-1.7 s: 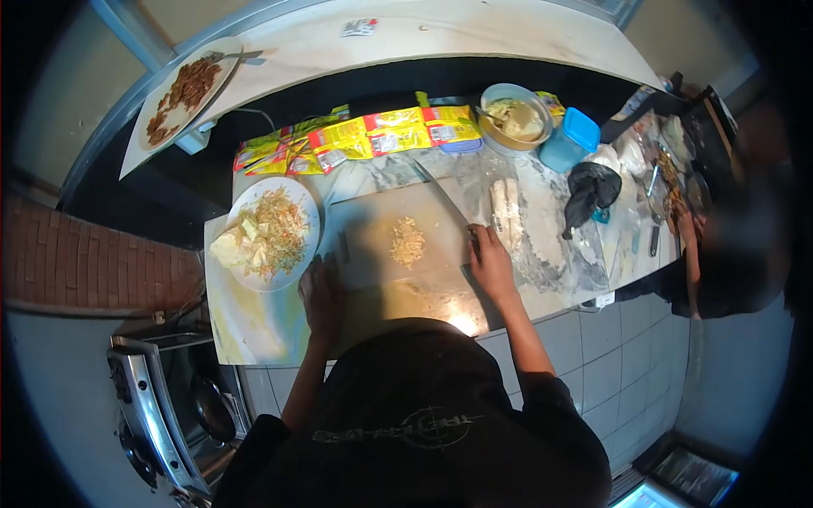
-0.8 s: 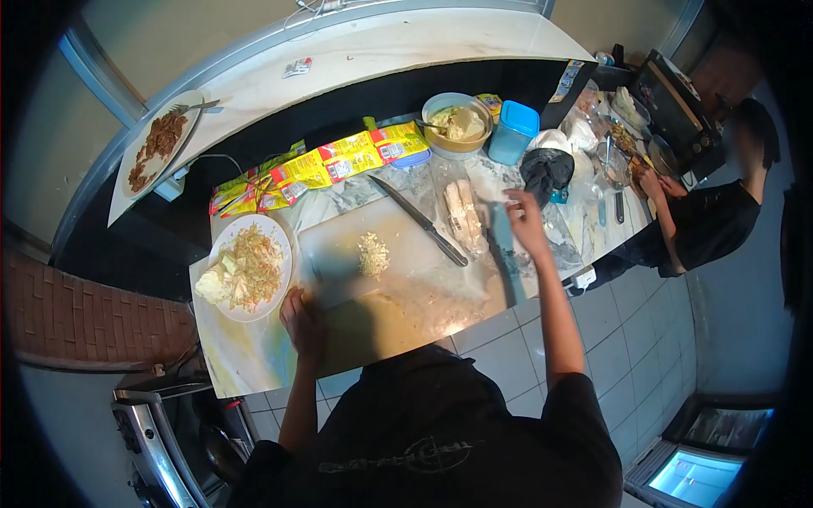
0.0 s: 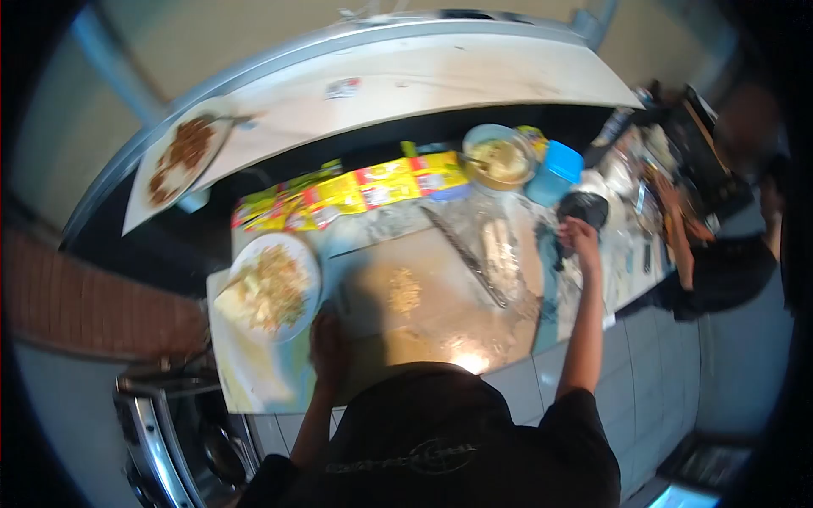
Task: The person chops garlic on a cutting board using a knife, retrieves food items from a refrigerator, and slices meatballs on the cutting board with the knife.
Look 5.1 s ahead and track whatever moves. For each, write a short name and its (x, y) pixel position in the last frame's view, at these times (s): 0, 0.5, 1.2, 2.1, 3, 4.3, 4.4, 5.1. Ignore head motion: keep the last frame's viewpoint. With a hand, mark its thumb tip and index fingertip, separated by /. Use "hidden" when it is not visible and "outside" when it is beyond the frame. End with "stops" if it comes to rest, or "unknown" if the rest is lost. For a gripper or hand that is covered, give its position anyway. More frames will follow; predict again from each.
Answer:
clear meatball bag with red print: hidden hidden hidden (649, 146) (459, 245) (353, 242) (354, 241) (351, 247)
left hand: (341, 329)/(331, 315) (349, 304)/(340, 288) (347, 304)/(339, 291) (348, 301)/(340, 289) (383, 228)/(385, 204) (337, 255)/(337, 265) (339, 256)/(338, 266) (334, 267)/(332, 268)
right hand: (570, 216)/(564, 215) (564, 242)/(557, 241) (612, 169)/(608, 156) (649, 141)/(650, 134) (523, 213)/(505, 217) (370, 281)/(345, 269) (371, 286)/(345, 274) (370, 298)/(340, 282)

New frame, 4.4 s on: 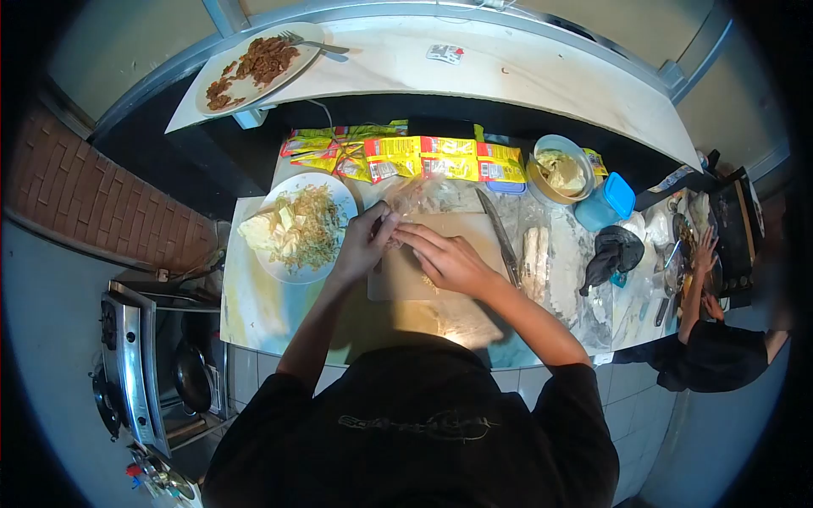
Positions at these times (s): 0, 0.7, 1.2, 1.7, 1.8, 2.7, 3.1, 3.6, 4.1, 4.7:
clear meatball bag with red print: (415, 203) (410, 208) (400, 210) (404, 225) (406, 223) (393, 216) (397, 213) (399, 225) (400, 213) (357, 179)
brown meatball: hidden hidden hidden hidden hidden hidden hidden hidden (442, 256) (485, 209)
left hand: (395, 213)/(390, 223) (387, 222)/(383, 223) (394, 231)/(389, 231) (373, 260)/(358, 224) (372, 256)/(364, 225) (368, 253)/(361, 236) (370, 251)/(363, 237) (379, 251)/(371, 233) (378, 250)/(372, 242) (354, 218)/(364, 225)
right hand: (420, 252)/(399, 232) (414, 264)/(390, 239) (420, 265)/(403, 240) (409, 272)/(389, 245) (404, 267)/(386, 241) (392, 246)/(371, 232) (390, 251)/(374, 244) (396, 268)/(383, 254) (438, 273)/(436, 263) (479, 207)/(474, 208)

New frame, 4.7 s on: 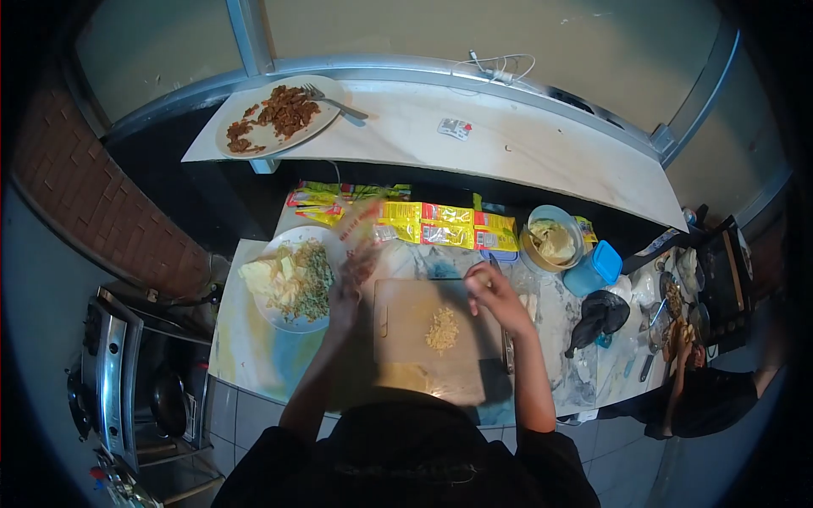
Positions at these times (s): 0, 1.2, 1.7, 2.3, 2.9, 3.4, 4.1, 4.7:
long kitchen knife: (508, 349) (508, 349) (508, 349) (505, 317) (491, 301) (420, 315) (420, 326) (434, 325)
clear meatball bag with red print: (360, 239) (552, 317) (600, 316) stops
brown meatball: (479, 278) (413, 292) (413, 292) (413, 292) (415, 294) (408, 295) (400, 288) (411, 305)
brown meatball: (474, 284) (401, 308) (401, 308) (401, 308) (403, 306) (399, 306) (399, 309) (399, 313)
left hand: (354, 275)/(362, 283) (380, 301)/(385, 293) (360, 331)/(358, 318) (410, 313)/(405, 287) (410, 304)/(410, 286) (409, 302)/(408, 286) (400, 293)/(397, 280) (412, 313)/(411, 296)
right hand: (474, 277)/(469, 277) (564, 339)/(553, 340) (613, 352)/(636, 354) (493, 345)/(506, 335) (515, 351)/(518, 339) (439, 374)/(436, 377) (425, 375)/(424, 377) (445, 374)/(445, 380)

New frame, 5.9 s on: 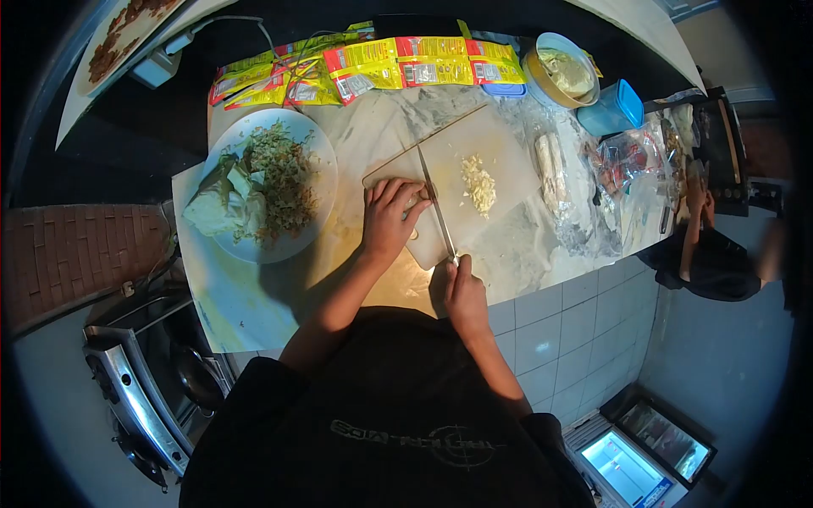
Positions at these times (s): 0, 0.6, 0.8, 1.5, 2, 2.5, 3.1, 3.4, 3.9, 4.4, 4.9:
long kitchen knife: (440, 213) (436, 212) (435, 211) (433, 197) (453, 211) (451, 226) (455, 226) (459, 214) (446, 217) (443, 208) (442, 209)
brown meatball: (422, 193) (426, 191) (425, 190) (422, 186) (424, 185) (409, 182) (414, 168) (429, 178) (423, 185) stops
left hand: (428, 201)/(420, 186) (424, 199)/(417, 181) (425, 200)/(418, 182) (427, 196)/(418, 179) (423, 196)/(413, 176) (414, 189)/(400, 170) (418, 175)/(407, 157) (432, 187)/(424, 167) (425, 191)/(418, 176) stops
right hand: (450, 263)/(458, 267) (442, 261)/(456, 261) (444, 260)/(458, 259) (444, 240)/(456, 237) (467, 264)/(475, 263) (476, 268)/(483, 268) (479, 276)/(482, 275) (480, 265)/(484, 268) (471, 264)/(476, 265) (467, 259)/(472, 259) (466, 259)/(471, 256)

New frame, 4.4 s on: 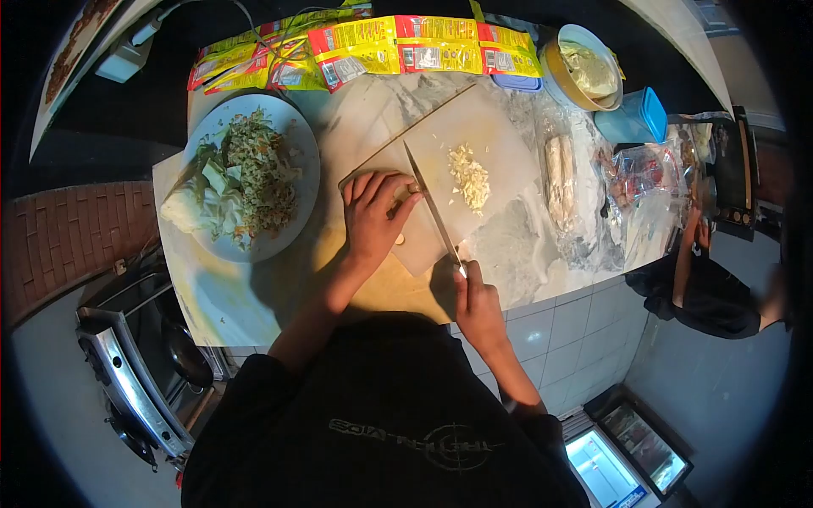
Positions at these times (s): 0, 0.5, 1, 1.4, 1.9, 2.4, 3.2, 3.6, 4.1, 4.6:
long kitchen knife: (436, 213) (435, 213) (437, 206) (435, 207) (432, 207) (431, 205) (429, 204) (428, 202) (424, 201) (439, 205)
right hand: (457, 272)/(463, 271) (456, 272)/(463, 267) (457, 268)/(464, 262) (458, 266)/(465, 262) (454, 267)/(464, 262) (454, 263)/(465, 262) (447, 259)/(458, 256) (448, 254)/(460, 251) (442, 250)/(456, 245) (458, 262)/(468, 258)

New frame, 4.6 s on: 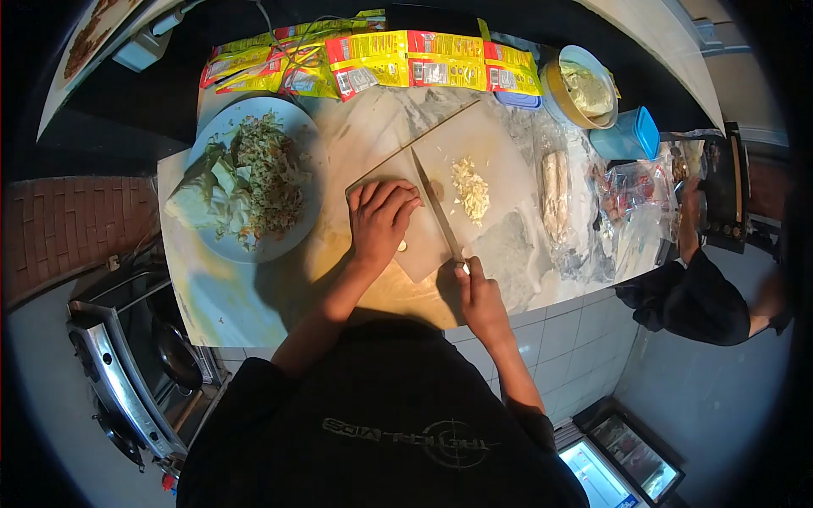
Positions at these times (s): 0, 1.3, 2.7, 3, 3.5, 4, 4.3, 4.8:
right hand: (458, 269)/(467, 266) (444, 263)/(455, 261) (448, 274)/(457, 271) (446, 272)/(455, 271) (447, 274)/(455, 272) (443, 272)/(453, 268) (443, 270)/(453, 266) (437, 266)/(448, 263)

